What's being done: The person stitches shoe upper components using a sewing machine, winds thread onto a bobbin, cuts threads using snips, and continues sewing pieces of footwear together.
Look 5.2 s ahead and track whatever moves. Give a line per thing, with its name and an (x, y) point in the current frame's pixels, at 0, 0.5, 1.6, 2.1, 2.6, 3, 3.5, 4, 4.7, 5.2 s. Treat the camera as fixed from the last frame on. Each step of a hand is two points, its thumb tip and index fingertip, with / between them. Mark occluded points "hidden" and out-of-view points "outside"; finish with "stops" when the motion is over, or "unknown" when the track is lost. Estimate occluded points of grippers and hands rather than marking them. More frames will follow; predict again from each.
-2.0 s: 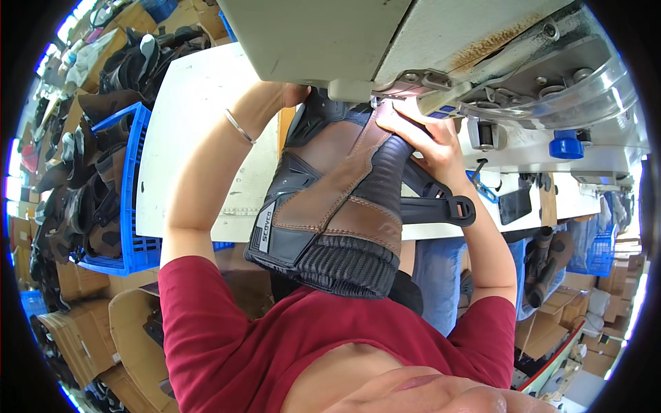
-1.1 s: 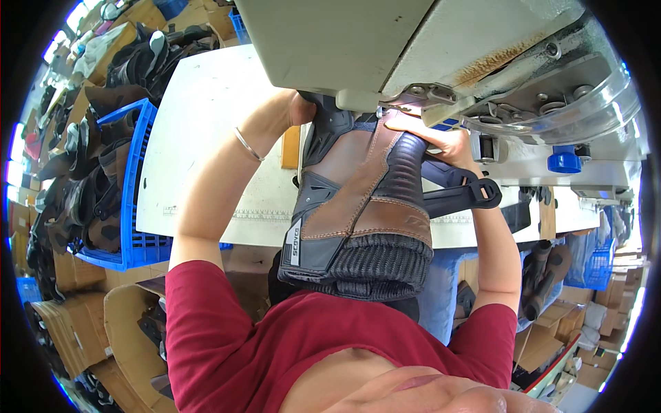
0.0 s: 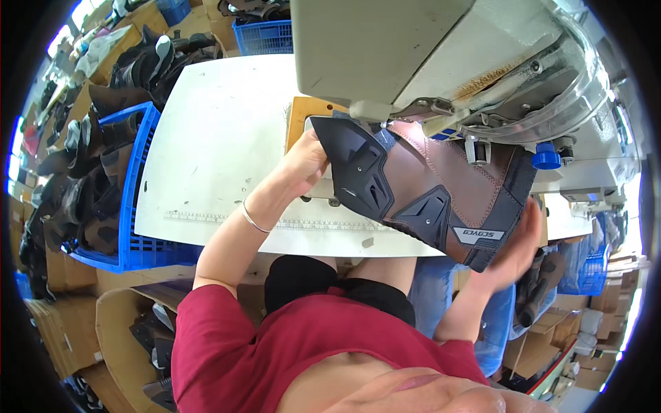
brown and black boot upper: (423, 186) (415, 167) (426, 172) (423, 170) (422, 171) (422, 173) (420, 171) (419, 169) (416, 171) (382, 161)
left hand: (342, 124)/(349, 124) (364, 118)/(366, 112) (363, 114)/(364, 103) (360, 113)/(361, 104) (355, 118)/(355, 102) (356, 119)/(355, 109) (352, 116)/(353, 108) (356, 116)/(360, 110) (354, 115)/(357, 114) (349, 141)/(350, 138)
right hand: (528, 226)/(531, 199) (509, 163)/(510, 142) (627, 178)/(621, 172) (617, 187)/(612, 181) (623, 179)/(620, 174) (622, 176)/(618, 173) (614, 177)/(610, 170) (488, 186)/(507, 169) (477, 189)/(502, 172) (487, 131)/(496, 120)

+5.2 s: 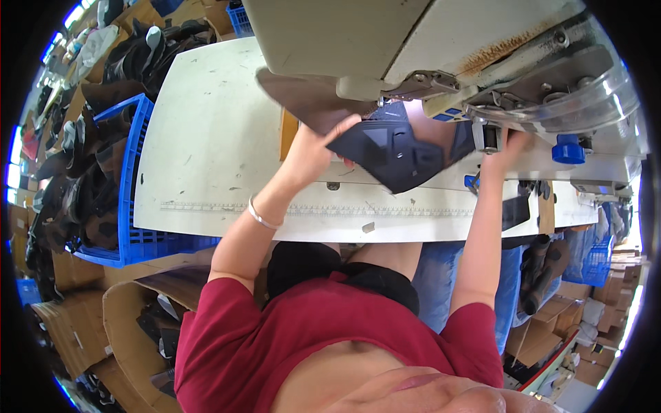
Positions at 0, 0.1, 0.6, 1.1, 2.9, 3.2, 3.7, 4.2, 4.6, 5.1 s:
brown and black boot upper: (387, 142) (388, 135) (383, 147) (364, 133) (383, 133) (383, 132) (380, 128) (384, 124) (385, 125) (379, 124)
left hand: (352, 121)/(354, 117) (358, 176)/(357, 168) (364, 164)/(375, 133) (378, 153)/(383, 127) (370, 134)/(375, 120) (370, 129)/(372, 122) (365, 121)/(370, 116) (349, 127)/(368, 113) (320, 140)/(339, 96) (319, 117)/(337, 95)
right hand: (498, 114)/(507, 104) (498, 92)/(499, 84) (433, 143)/(437, 115) (418, 118)/(429, 111) (438, 120)/(435, 116) (438, 123)/(433, 121) (435, 120)/(430, 124) (417, 150)/(439, 125) (614, 202)/(609, 190) (640, 200)/(639, 196)

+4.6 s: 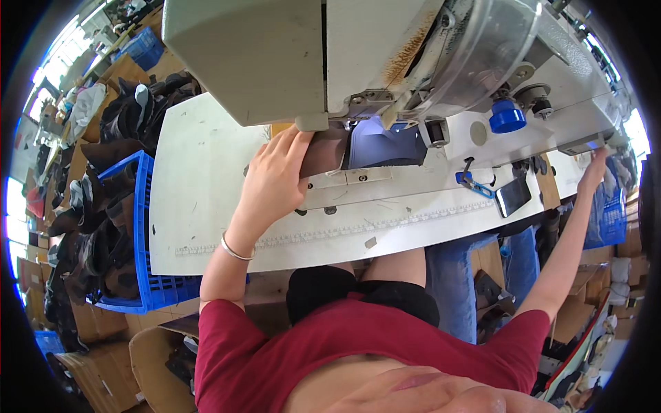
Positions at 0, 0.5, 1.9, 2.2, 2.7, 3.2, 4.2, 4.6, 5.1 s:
brown and black boot upper: (356, 147) (350, 147) (273, 147) stops
blue-handled thread snips: (478, 188) (478, 188) (471, 185) (468, 195) (385, 133) (378, 132) (393, 119) (391, 121) (428, 206)
left hand: (303, 173)/(310, 130) (297, 153)/(308, 130) (336, 182)/(343, 179) (346, 185)/(349, 184) (341, 184)/(347, 180) (341, 181)/(351, 177) (348, 185)/(353, 180) (350, 183)/(356, 175) (379, 220)/(385, 213)
right hand: (604, 150)/(597, 141) (626, 136)/(625, 133) (477, 188)/(480, 181) (474, 192)/(470, 183) (394, 142)/(400, 119) (392, 138)/(402, 122) (420, 121)/(396, 107) (413, 121)/(390, 112) (420, 195)/(415, 190)

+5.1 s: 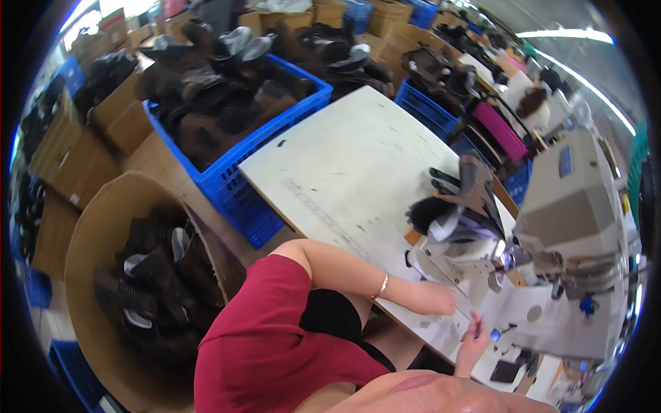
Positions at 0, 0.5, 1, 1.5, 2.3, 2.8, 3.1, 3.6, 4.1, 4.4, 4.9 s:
blue-handled thread snips: (478, 328) (571, 324) (573, 341) (574, 340) (562, 352) (548, 325) (542, 325) (564, 329) (543, 333) (545, 332) (556, 317)
gold bobbin: hidden hidden (557, 312) (584, 315) (588, 306) stops
silver bobbin with black thread: hidden (585, 301) hidden hidden (552, 328) (492, 351) (501, 340) (522, 333) (541, 307) (548, 302) (543, 290)
left hand: (439, 313)/(446, 311) (444, 311)/(454, 306) (553, 302)/(557, 305) (573, 304)/(572, 315) (539, 325)/(550, 322) (483, 350)/(497, 350) (495, 339)/(506, 335) (514, 334)/(526, 326) (534, 305)/(548, 298) (542, 303)/(552, 291) (540, 289)/(549, 278)
right hand: (473, 319)/(472, 313) (576, 316)/(594, 308) (572, 326)/(583, 323) (570, 317)/(586, 313) (569, 331)/(582, 323) (558, 308)/(568, 307) (554, 311)/(563, 307) (564, 311)/(573, 311) (557, 319)/(562, 314) (558, 317)/(563, 313) (560, 312)/(566, 312)

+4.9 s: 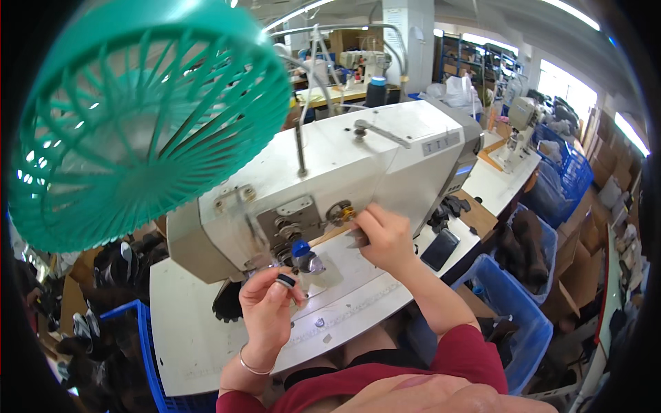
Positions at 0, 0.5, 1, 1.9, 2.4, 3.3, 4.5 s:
blue-handled thread snips: (357, 239) (352, 238) (442, 105) (361, 231) (367, 207) (383, 300) (344, 296)
silver bobbin with black thread: (285, 280) (296, 283) (345, 295) (354, 297) (365, 302) (365, 302) (322, 323)
left hand: (279, 286)/(278, 268) (290, 289)/(293, 274) (336, 302)/(340, 286) (345, 296)/(342, 295) (354, 296)/(353, 295) (322, 317)/(314, 315) (319, 328)/(321, 318)
right hand: (359, 228)/(358, 225) (346, 230)/(354, 227) (424, 103)/(424, 110) (356, 240)/(362, 222) (364, 213)/(367, 200) (366, 303)/(365, 301) (324, 310)/(332, 310)

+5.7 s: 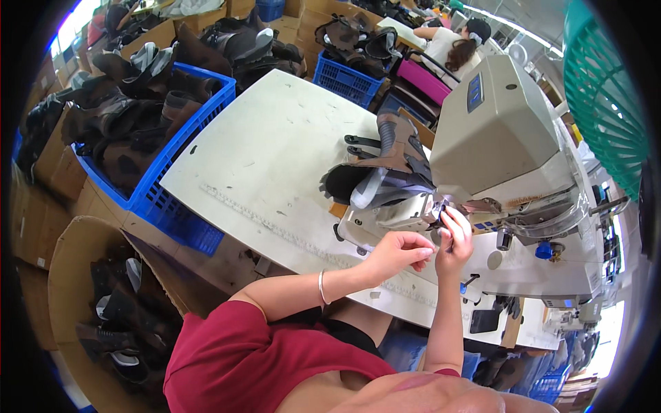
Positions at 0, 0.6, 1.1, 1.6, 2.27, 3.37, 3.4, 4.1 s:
brown and black boot upper: (384, 165) (384, 165) (384, 165) (364, 169) (373, 166) (374, 166) (376, 166) (348, 165)
blue-handled thread snips: (446, 235) (451, 255) (483, 297) (605, 288) (601, 295) (571, 313) (570, 316) (432, 275)
left hand: (430, 251)/(432, 251) (423, 263)/(427, 263) (343, 256)/(352, 244) (413, 152)/(412, 158) (406, 181)/(396, 185) (407, 180)/(402, 171) (407, 178)/(404, 169) (363, 185)/(357, 169)
right hand: (443, 225)/(445, 214) (437, 247)/(449, 245) (472, 284)/(492, 272) (603, 283)/(602, 277) (597, 289)/(594, 283) (580, 304)/(577, 300) (573, 307)/(569, 302) (443, 256)/(427, 243)

